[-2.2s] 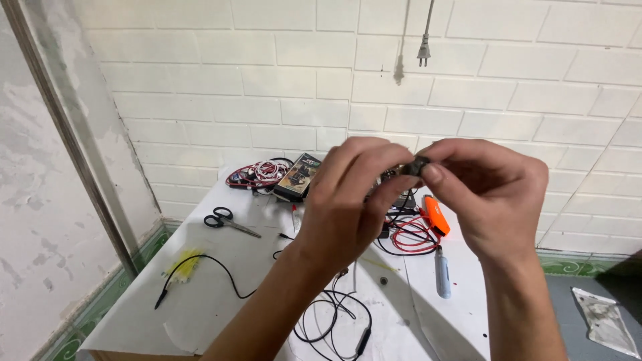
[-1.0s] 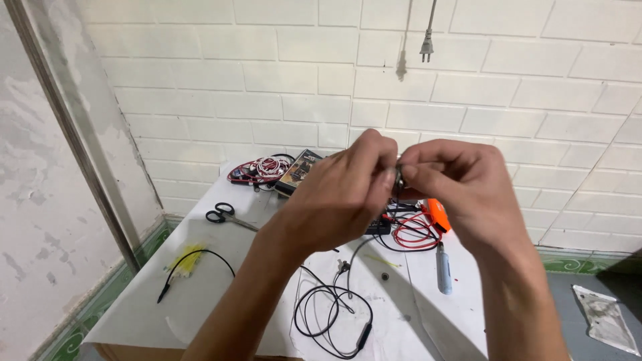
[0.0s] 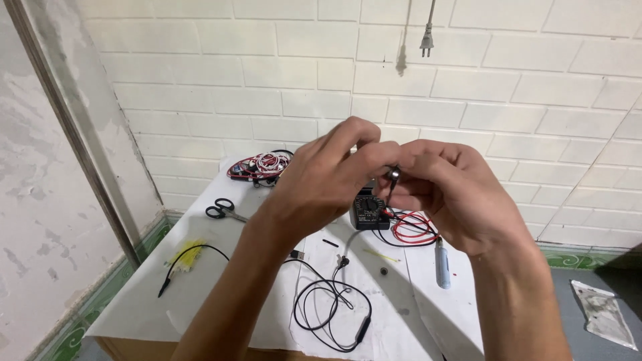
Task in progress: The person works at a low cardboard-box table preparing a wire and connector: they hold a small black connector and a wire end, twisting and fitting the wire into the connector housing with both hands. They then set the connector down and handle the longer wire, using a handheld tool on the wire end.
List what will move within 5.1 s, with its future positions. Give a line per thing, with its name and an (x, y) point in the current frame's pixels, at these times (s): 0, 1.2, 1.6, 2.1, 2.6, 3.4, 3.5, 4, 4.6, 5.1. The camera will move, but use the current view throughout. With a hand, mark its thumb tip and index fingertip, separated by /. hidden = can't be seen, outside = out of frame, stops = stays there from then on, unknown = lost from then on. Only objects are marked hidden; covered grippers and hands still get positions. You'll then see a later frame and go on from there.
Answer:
black wired earphones: (338, 273) (346, 272) (339, 274) (360, 276) (348, 273) (357, 272) (346, 271) (349, 271) (347, 273) (342, 271)
left hand: (384, 164)/(397, 155) (400, 147)/(404, 133) (390, 141)/(398, 143) (396, 147)/(403, 150) (390, 140)/(396, 136) (378, 139)/(387, 134) (380, 144)/(388, 136) (394, 145)/(399, 136) (375, 159)/(374, 171) (366, 157)/(368, 170)
right hand: (406, 157)/(389, 163) (431, 149)/(442, 139) (421, 158)/(432, 150) (442, 142)/(445, 149) (436, 145)/(438, 144) (422, 142)/(421, 143) (427, 139)/(426, 139) (431, 138)/(432, 133) (399, 162)/(405, 152) (394, 160)/(397, 157)

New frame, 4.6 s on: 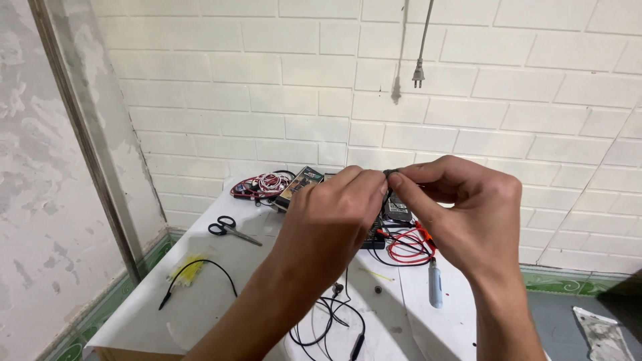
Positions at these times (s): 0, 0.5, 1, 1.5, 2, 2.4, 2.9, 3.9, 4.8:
black wired earphones: (346, 286) (342, 285) (336, 293) (334, 296) (335, 287) (337, 282) (331, 282) (338, 279) (345, 280)
left hand: (372, 182)/(371, 192) (364, 180)/(366, 192) (364, 172)/(363, 172) (365, 177)/(363, 169) (366, 176)/(367, 167) (365, 182)/(367, 177) (363, 172)/(369, 163) (375, 173)/(383, 160) (373, 173)/(373, 166)
right hand: (395, 185)/(399, 176) (390, 183)/(393, 180) (377, 165)/(378, 165) (371, 177)/(373, 167) (372, 176)/(369, 173) (378, 178)/(376, 173) (384, 169)/(368, 179) (394, 192)/(392, 165) (382, 197)/(397, 163)

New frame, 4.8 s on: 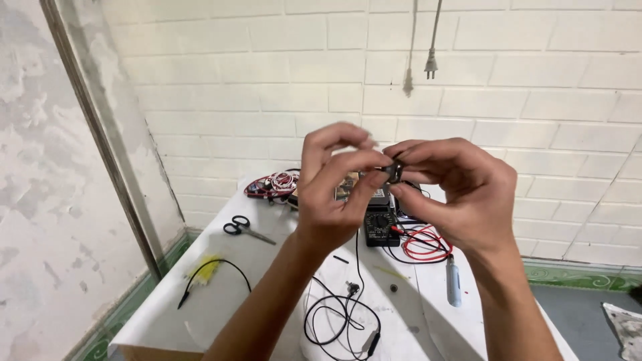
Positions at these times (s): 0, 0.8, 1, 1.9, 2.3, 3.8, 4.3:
black wired earphones: (359, 283) (357, 286) (354, 287) (345, 286) (347, 284) (348, 288) (364, 291)
left hand: (385, 171)/(384, 163) (375, 179)/(379, 178) (359, 168)/(376, 172) (386, 170)/(383, 156) (392, 178)/(385, 168) (394, 171)/(391, 169) (391, 182)/(396, 173)
right hand: (395, 196)/(409, 159) (383, 200)/(391, 163) (383, 197)/(392, 161) (397, 177)/(401, 157) (399, 183)/(405, 162) (413, 185)/(417, 161) (411, 174)/(397, 171)

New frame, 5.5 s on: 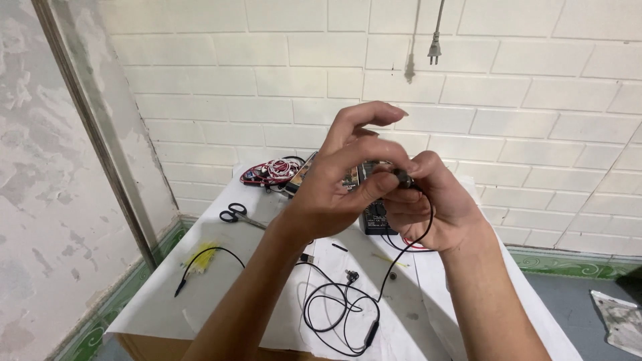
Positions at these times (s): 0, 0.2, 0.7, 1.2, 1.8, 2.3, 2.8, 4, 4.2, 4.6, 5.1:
black wired earphones: (376, 296) (374, 295) (352, 282) (352, 282) (354, 278) (358, 286) (382, 309) (374, 310) stops
light blue handheld tool: (449, 270) (449, 270) (449, 270) (449, 270) (449, 270) hidden hidden (462, 274) (421, 308) (431, 322) (426, 333)
left hand: (398, 179)/(408, 172) (405, 179)/(405, 181) (368, 152)/(371, 153) (352, 170)/(355, 156) (393, 207)/(401, 213) (384, 261)/(382, 271) (373, 299)/(367, 307) (361, 312)/(368, 308) (365, 318)/(370, 312) stops
right hand: (408, 168)/(392, 175) (411, 167)/(404, 179) (383, 164)/(375, 171) (378, 190)/(374, 201) (408, 190)/(410, 191) (449, 289)/(454, 288) (467, 270)/(482, 248) (453, 293)/(461, 274) (428, 329)/(422, 299) (431, 336)/(419, 305) (423, 336)/(414, 319)

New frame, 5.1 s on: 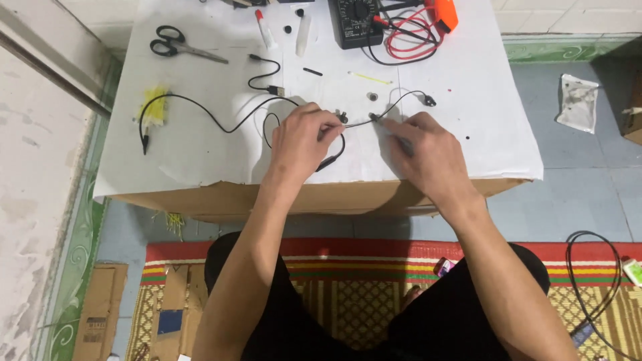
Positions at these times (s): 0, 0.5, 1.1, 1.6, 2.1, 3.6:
black wired earphones: (344, 127) (342, 127) (344, 122) (342, 122) (341, 122) (356, 77)
light blue handheld tool: (395, 138) (389, 144) (406, 135) (396, 130) (441, 115) (422, 79)
left hand: (337, 132)/(339, 131) (337, 125)/(334, 124) (334, 127)/(338, 125) (331, 127)/(337, 124) (331, 126)/(336, 122) (347, 83)/(348, 80)
right hand: (392, 142)/(385, 127) (383, 144)/(377, 131) (403, 136)/(397, 119) (394, 134)/(388, 119) (435, 118)/(428, 102) (417, 85)/(410, 69)

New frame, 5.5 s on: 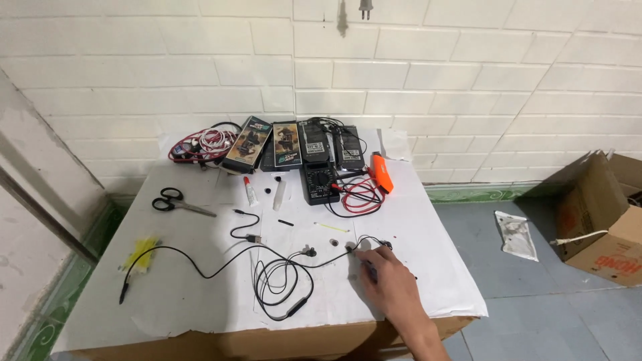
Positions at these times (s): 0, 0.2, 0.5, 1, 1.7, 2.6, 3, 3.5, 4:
black wired earphones: (299, 267) (299, 267) (299, 267) (320, 258) (326, 267) (327, 262) (339, 260) (313, 271) (339, 260)
light blue handheld tool: (368, 268) (369, 268) (360, 265) (351, 257) (353, 266) (371, 268) (385, 263) (384, 262) (372, 268)
right hand: (363, 271)/(360, 258) (362, 274)/(359, 260) (353, 276)/(352, 262) (350, 263)/(343, 249) (347, 271)/(344, 254) (361, 268)/(357, 257) (375, 263)/(371, 251) (374, 263)/(369, 249) (366, 270)/(358, 255)

